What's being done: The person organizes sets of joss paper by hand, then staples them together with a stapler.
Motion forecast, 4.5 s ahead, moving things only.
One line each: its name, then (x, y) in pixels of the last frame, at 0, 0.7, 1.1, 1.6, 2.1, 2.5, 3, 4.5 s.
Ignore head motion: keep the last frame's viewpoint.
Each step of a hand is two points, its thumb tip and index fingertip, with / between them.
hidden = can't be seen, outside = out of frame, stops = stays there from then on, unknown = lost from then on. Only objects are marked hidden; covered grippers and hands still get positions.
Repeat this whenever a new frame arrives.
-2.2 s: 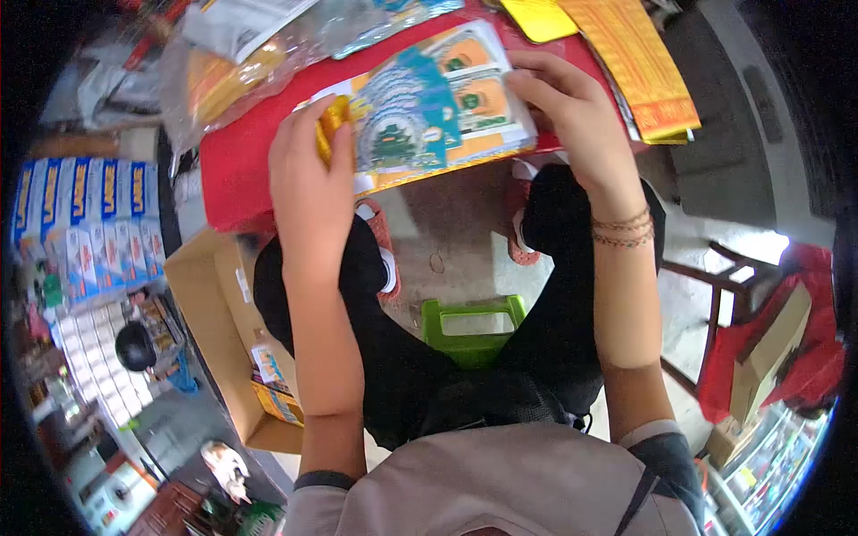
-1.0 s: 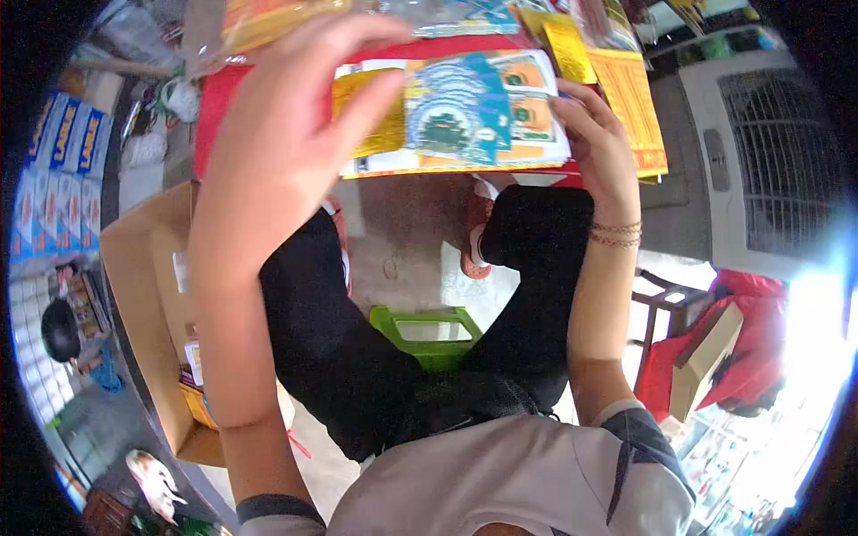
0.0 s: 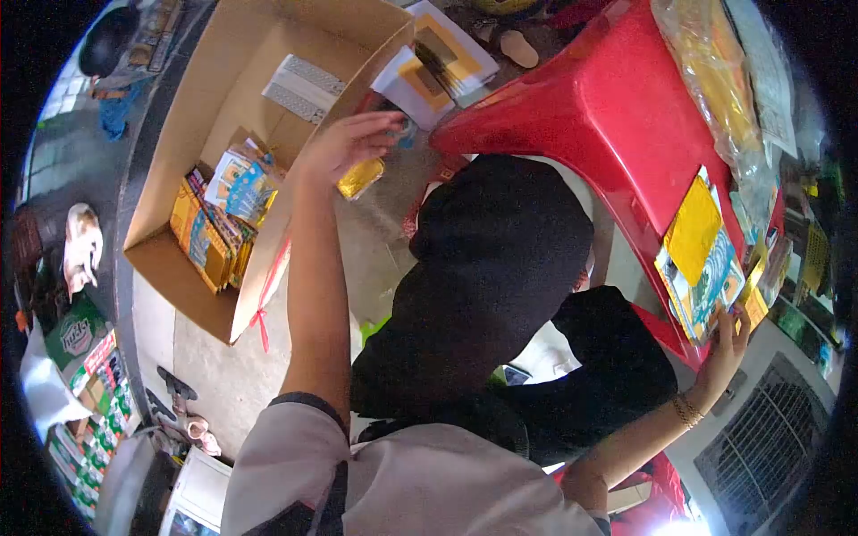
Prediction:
joss paper stack with blue notes and gold foil: (701, 257) (696, 265) (695, 258) (700, 263) (703, 282) (696, 267) (692, 251) (719, 318)
white joss sheet with orange and gold center: (410, 88) outside (355, 19) (393, 28) (531, 158) stops
single blue joss banknote: (404, 131) (404, 131) (404, 131) (404, 131) (404, 131) (425, 117) (793, 199) (647, 126)
left hand: (380, 118)/(398, 117) (482, 55)/(480, 28) outside (408, 89)/(384, 81) (407, 116)/(369, 124) (424, 130)/(405, 127) (734, 145)/outside (742, 333)/(758, 317)
right hand: (727, 313)/(732, 304) (723, 315)/(733, 302) (722, 316)/(730, 303) (723, 316)/(731, 301) (725, 315)/(733, 301) (725, 314)/(730, 300) (726, 314)/(742, 297) (742, 337)/(753, 330)

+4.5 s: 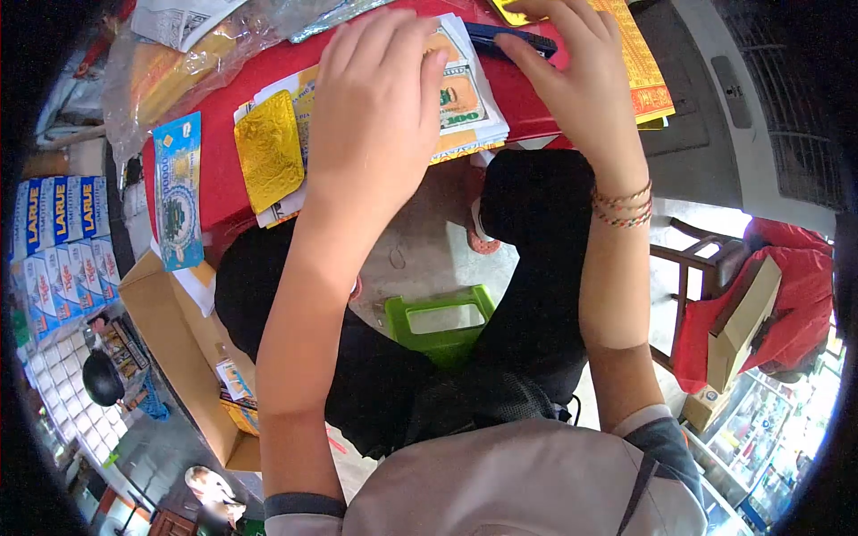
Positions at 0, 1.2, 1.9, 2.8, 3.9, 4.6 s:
blue stapler: (512, 42) (502, 63) (496, 62) (519, 64) (494, 69) (500, 65)
left hand: (448, 51)/(431, 10) (450, 160)/(466, 106) (428, 145)/(450, 104) (429, 152)/(455, 107) (428, 153)/(458, 107) (417, 142)/(457, 108)
right hand: (524, 35)/(516, 9) (526, 69)/(488, 36) (511, 61)/(477, 49) (526, 75)/(508, 49) (496, 74)/(469, 49) (495, 80)/(476, 56)

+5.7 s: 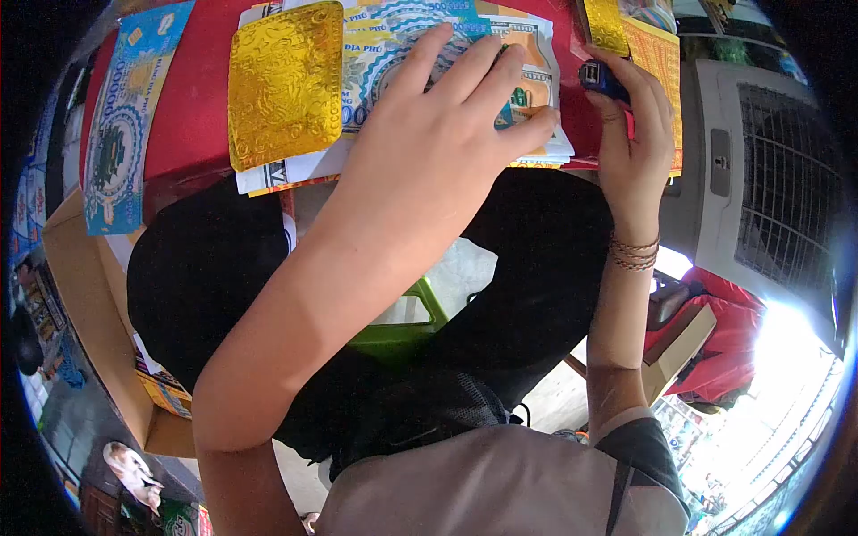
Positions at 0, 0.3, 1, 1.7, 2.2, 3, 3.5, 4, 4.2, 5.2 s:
joss paper stack with blue notes and gold foil: (395, 87) (401, 87) (404, 83) (424, 83) (480, 97) (493, 103) (450, 155) (387, 154) (376, 153) (372, 145)
blue stapler: (605, 80) (604, 73) (622, 84) (622, 84) (619, 85) (713, 159) (592, 266) (492, 279) (488, 278) (476, 285)
left hand: (491, 140)/(530, 118) (482, 134)/(542, 116) (491, 138)/(535, 118) (495, 143)/(570, 118) (539, 184)/(574, 132) (573, 143)/(547, 156) (463, 249)/(462, 257) (373, 242)/(427, 233) (396, 245)/(427, 227) (417, 257)/(419, 224)
right hand: (594, 93)/(596, 60) (590, 72)/(594, 46) (547, 83)/(552, 79) (614, 200)/(598, 190) (621, 97)/(639, 57) (725, 189)/(712, 169) (632, 272)/(584, 256) (529, 275)/(475, 280) (523, 277)/(470, 275) (497, 296)/(459, 275)

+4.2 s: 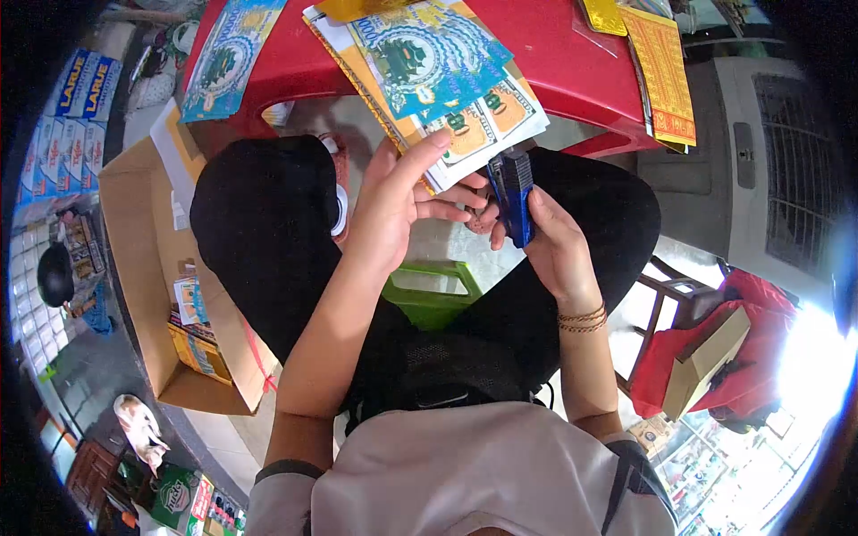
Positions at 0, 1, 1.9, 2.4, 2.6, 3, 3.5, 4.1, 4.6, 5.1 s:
joss paper stack with blue notes and gold foil: (422, 74) (420, 69) (421, 70) (414, 89) (421, 90) (427, 80) (431, 81) (449, 77) (492, 6) (480, 12)
blue stapler: (512, 196) (499, 189) (498, 177) (486, 173) (483, 177) (485, 168) (531, 196) (568, 175) (645, 46) (618, 47)
left hand: (433, 129)/(460, 141) (449, 145)/(453, 134) (448, 152)/(450, 133) (480, 174)/(466, 142) (490, 169)/(472, 137) (485, 162)/(471, 131) (459, 154)/(450, 132) (457, 156)/(470, 142) (395, 10)/outside (369, 7)/outside
right hand: (541, 187)/(496, 191) (515, 186)/(486, 181) (501, 169)/(484, 160) (481, 188)/(482, 177) (475, 193)/(477, 175) (477, 190)/(476, 170) (537, 213)/(530, 199) (536, 153)/(544, 161) (618, 35)/(625, 42) (594, 44)/(596, 49)

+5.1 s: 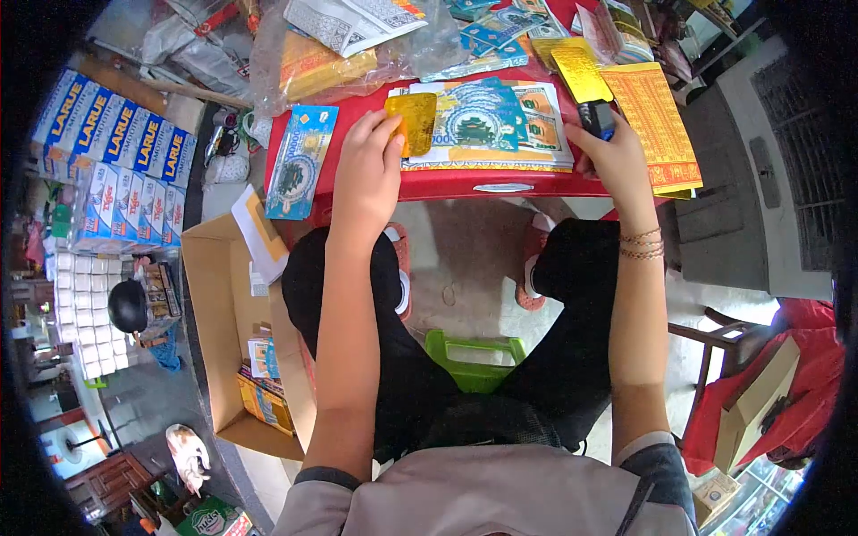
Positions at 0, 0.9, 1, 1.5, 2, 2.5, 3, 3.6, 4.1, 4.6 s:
joss paper stack with blue notes and gold foil: (476, 125) (491, 142) (493, 150) (516, 166) (515, 170) (514, 169) (517, 172) (518, 176) stops
blue stapler: (597, 121) (624, 99) (631, 118) (583, 129) (568, 113) (568, 114) (588, 234) (587, 222) (582, 214) (591, 190)
left hand: (393, 137)/(393, 117) (429, 156)/(410, 123) (441, 171)/(416, 143) (478, 179)/(466, 130) (480, 182)/(483, 150) (475, 180)/(466, 137) (475, 186)/(465, 151) (491, 230)/(448, 149) (487, 212)/(451, 152) (489, 212)/(463, 156)
right hand: (571, 127)/(580, 129) (596, 105)/(603, 102) (606, 118)/(613, 117) (551, 138)/(586, 130) (545, 120)/(583, 129) (541, 122)/(587, 121) (554, 233)/(571, 227) (555, 219)/(563, 217) (552, 224)/(562, 210) (563, 196)/(571, 185)

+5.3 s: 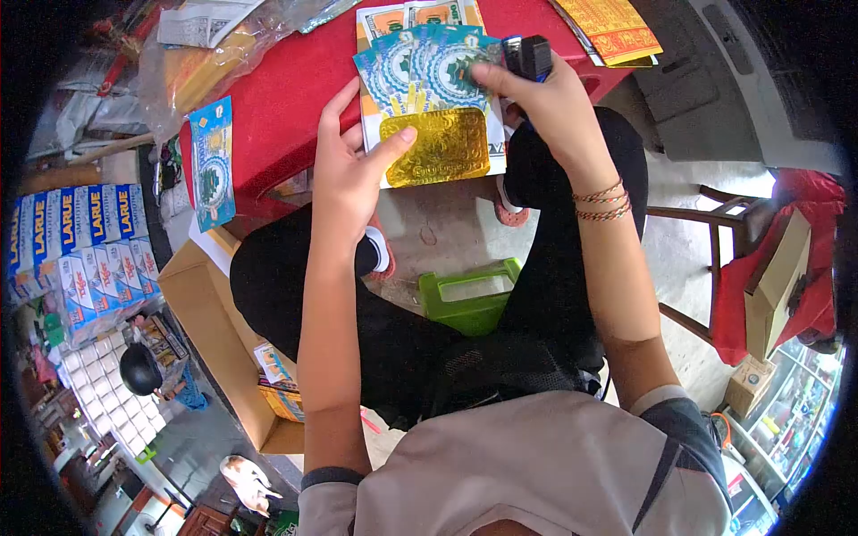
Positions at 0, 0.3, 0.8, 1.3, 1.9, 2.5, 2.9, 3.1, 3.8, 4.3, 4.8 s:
joss paper stack with blue notes and gold foil: (429, 91) (428, 97) (400, 138) (396, 150) (392, 155) (406, 161) (405, 161) (403, 143) (350, 91) stops
blue stapler: (527, 59) (520, 63) (528, 132) (517, 154) (472, 262) (469, 225) (471, 219) (474, 176) (424, 27) (426, 32) (422, 33)
left hand: (414, 131)/(364, 85) (417, 138)/(367, 91) (404, 188)/(347, 162) (426, 194)/(414, 165) (416, 189)/(401, 160) (432, 204)/(424, 176) (438, 206)/(432, 178) (444, 179)/(430, 150) (413, 59)/(400, 60) (442, 93)/(413, 88) (452, 161)/(445, 154)
right hand: (485, 66)/(496, 69) (476, 85)/(491, 74) (478, 154)/(491, 144) (472, 183)/(487, 160) (479, 285)/(467, 243) (485, 234)/(475, 206) (482, 230)/(481, 186) (491, 198)/(505, 158) (438, 25)/(449, 10) (444, 28)/(450, 10) (443, 8)/outside

